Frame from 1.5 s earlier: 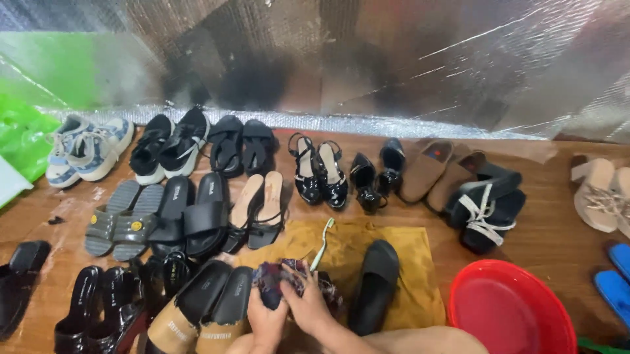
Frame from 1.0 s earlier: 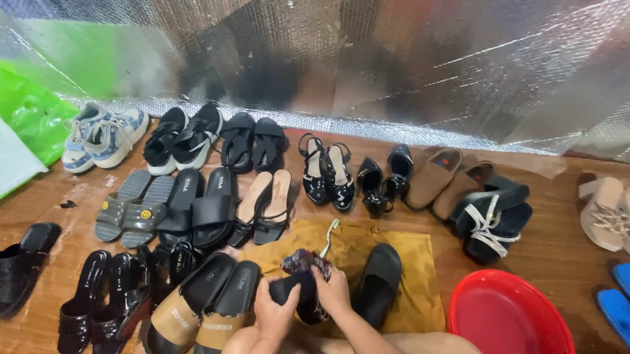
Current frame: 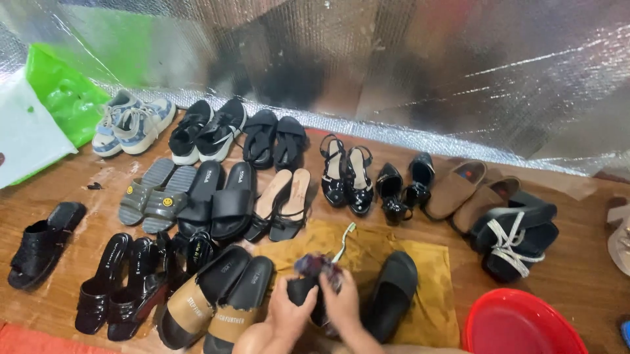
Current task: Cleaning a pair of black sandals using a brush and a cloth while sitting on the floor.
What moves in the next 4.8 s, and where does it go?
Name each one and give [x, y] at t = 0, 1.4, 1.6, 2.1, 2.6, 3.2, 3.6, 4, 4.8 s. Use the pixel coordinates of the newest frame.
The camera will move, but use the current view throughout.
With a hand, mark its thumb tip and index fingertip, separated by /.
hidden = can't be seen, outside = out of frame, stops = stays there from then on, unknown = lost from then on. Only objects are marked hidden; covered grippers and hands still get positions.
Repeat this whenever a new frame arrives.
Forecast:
black platform slide sandal: [306, 294] [300, 283] [312, 289] [309, 288] [319, 291] [313, 282] [324, 255] [330, 231] [339, 245]
dark patterned cloth: [320, 270] [314, 268] [332, 275] [321, 261] [356, 309] [379, 317] [384, 324] [381, 323] [379, 326]
left hand: [313, 292]/[296, 279] [313, 285]/[297, 271] [314, 284]/[300, 273] [315, 286]/[300, 270] [309, 280]/[295, 271] [299, 290]/[292, 257] [274, 282]/[277, 267] [289, 276]/[283, 263] [304, 278]/[281, 258]
right hand: [323, 277]/[325, 274] [317, 279]/[316, 271] [333, 275]/[336, 270] [326, 273]/[325, 264] [360, 289]/[365, 298] [403, 314]/[400, 314] [405, 316]/[404, 313] [394, 312]/[398, 311] [389, 317]/[395, 315]

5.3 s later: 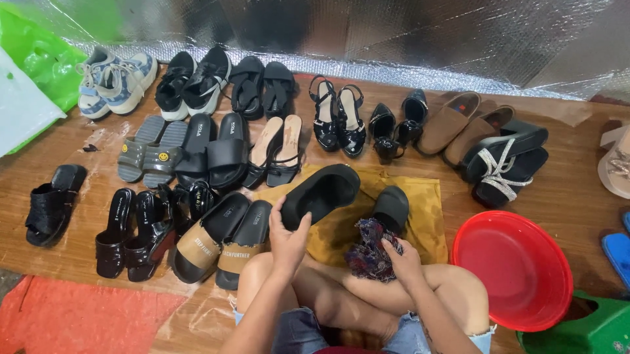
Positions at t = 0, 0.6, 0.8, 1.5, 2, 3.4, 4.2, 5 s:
black platform slide sandal: [320, 196] [324, 217] [332, 218] [327, 221] [335, 223] [315, 217] stops
dark patterned cloth: [372, 252] [374, 244] [368, 220] [348, 216] [353, 227] [338, 211] [336, 212] [426, 245]
left hand: [312, 216]/[285, 196] [321, 231]/[303, 208] [338, 236]/[317, 212] [338, 232]/[319, 213] [345, 240]/[331, 218] [324, 220]/[310, 205] [315, 215]/[309, 203] [277, 203]/[278, 207]
right hand: [380, 243]/[385, 243] [388, 235]/[389, 234] [370, 220]/[376, 211] [334, 219]/[332, 228] [360, 188]/[324, 217] [329, 195]/[319, 214] [331, 213]/[331, 225] [452, 241]/[435, 233]

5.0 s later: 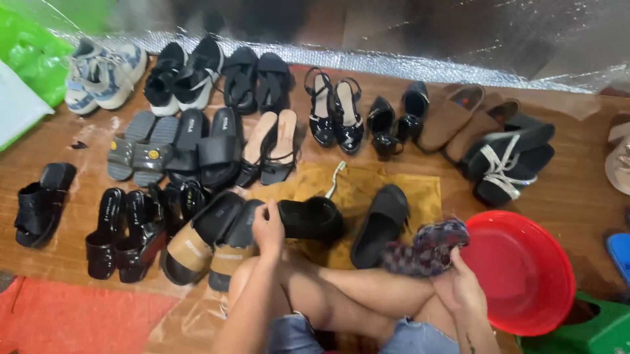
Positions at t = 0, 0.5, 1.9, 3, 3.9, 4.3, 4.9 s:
black platform slide sandal: [308, 219] [304, 228] [320, 230] [310, 250] [340, 190] [331, 192] [326, 196]
dark patterned cloth: [425, 249] [414, 245] [395, 178] [396, 182] [451, 228] [411, 274] [408, 270]
left hand: [271, 204]/[272, 208] [311, 232]/[305, 225] [374, 233]/[384, 246] [360, 233]/[363, 214] [310, 184]/[321, 179] [304, 180]/[327, 174] [333, 230]/[300, 204]
right hand: [452, 246]/[435, 236] [437, 236]/[426, 230] [413, 197]/[407, 189] [413, 181]/[407, 184] [477, 205]/[475, 214] [401, 286]/[410, 273] [398, 279]/[409, 268]

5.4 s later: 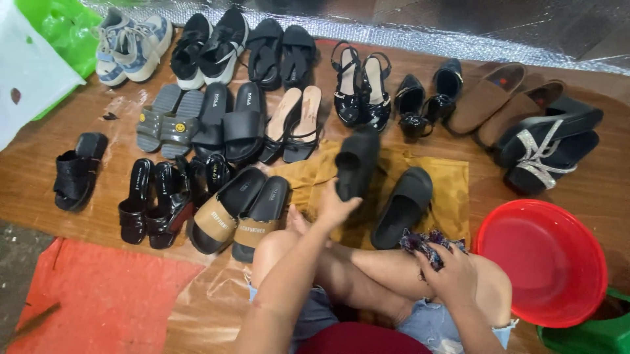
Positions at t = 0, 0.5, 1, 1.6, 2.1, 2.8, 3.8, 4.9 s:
black platform slide sandal: [356, 163] [376, 193] [376, 193] [376, 193] [376, 193] [376, 193] [382, 192] [372, 176]
dark patterned cloth: [429, 248] [428, 251] [425, 252] [408, 257] [417, 259] [397, 287] [387, 275] [387, 275]
white and green toothbrush: hidden [352, 169] [351, 170] [354, 170] [353, 170] [428, 231] [548, 289] [544, 294]
left hand: [358, 201]/[336, 180] [340, 199]/[334, 194] [336, 201]/[335, 200] [346, 195]/[340, 193] [345, 190]/[347, 195] [403, 275]/[402, 269] [391, 251]/[382, 223] [361, 200]/[352, 202]
right hand: [418, 254]/[431, 245] [416, 257]/[428, 248] [413, 261]/[425, 250] [390, 275]/[396, 260] [394, 273]/[407, 250] [410, 252]/[412, 250] [562, 310]/[564, 314] [554, 320]/[554, 317]

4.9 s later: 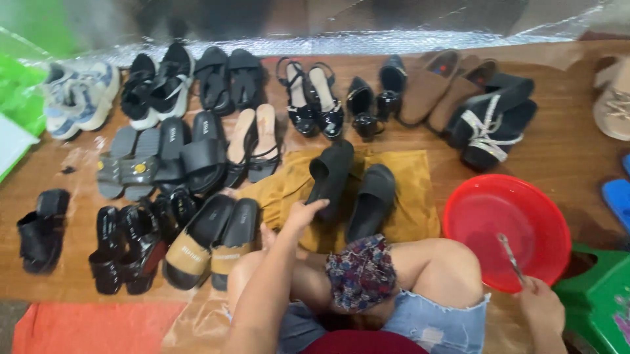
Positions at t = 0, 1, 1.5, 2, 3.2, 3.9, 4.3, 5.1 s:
black platform slide sandal: [330, 179] [289, 175] stops
black platform slide sandal: [371, 204] [376, 198] [368, 197] [332, 197] [316, 205] [317, 206] [316, 202] [321, 202]
white and green toothbrush: [513, 261] [525, 261] [525, 252] [525, 243] [338, 198] [336, 202] [315, 215] [361, 197]
left hand: [323, 204]/[317, 207] [375, 239]/[359, 202] [362, 231]/[350, 198] [320, 215]/[316, 202] [295, 197]/[285, 196] [292, 196]/[283, 197] [288, 194]/[282, 199] [307, 209]/[287, 196]

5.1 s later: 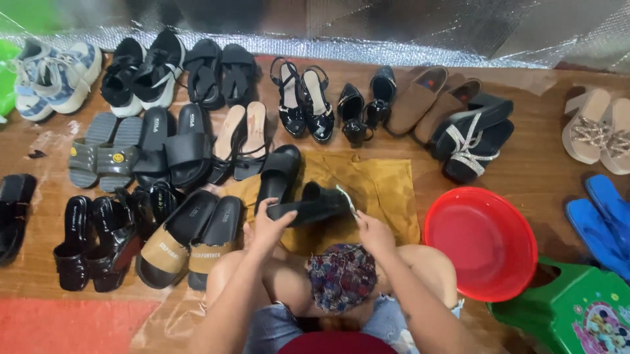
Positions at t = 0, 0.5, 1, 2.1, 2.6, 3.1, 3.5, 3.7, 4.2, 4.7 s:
white and green toothbrush: [349, 204] [351, 208] [333, 206] [344, 209] [336, 212] [348, 206] [339, 205] [342, 203] [349, 202] [323, 212]
left hand: [295, 214]/[275, 200] [305, 226]/[276, 197] [295, 213]/[274, 210] [296, 241]/[277, 213] [298, 238]/[291, 202] [288, 231]/[290, 199] [285, 228]/[281, 198] [286, 229]/[282, 199] [289, 227]/[287, 197] [294, 226]/[282, 197]
right hand: [357, 221]/[352, 211] [357, 224]/[353, 216] [349, 228]/[342, 211] [353, 229]/[345, 217] [351, 233]/[343, 221] [359, 228]/[354, 217] [355, 229]/[349, 215] [352, 226]/[346, 215] [359, 225]/[352, 213] [342, 239]/[332, 223]

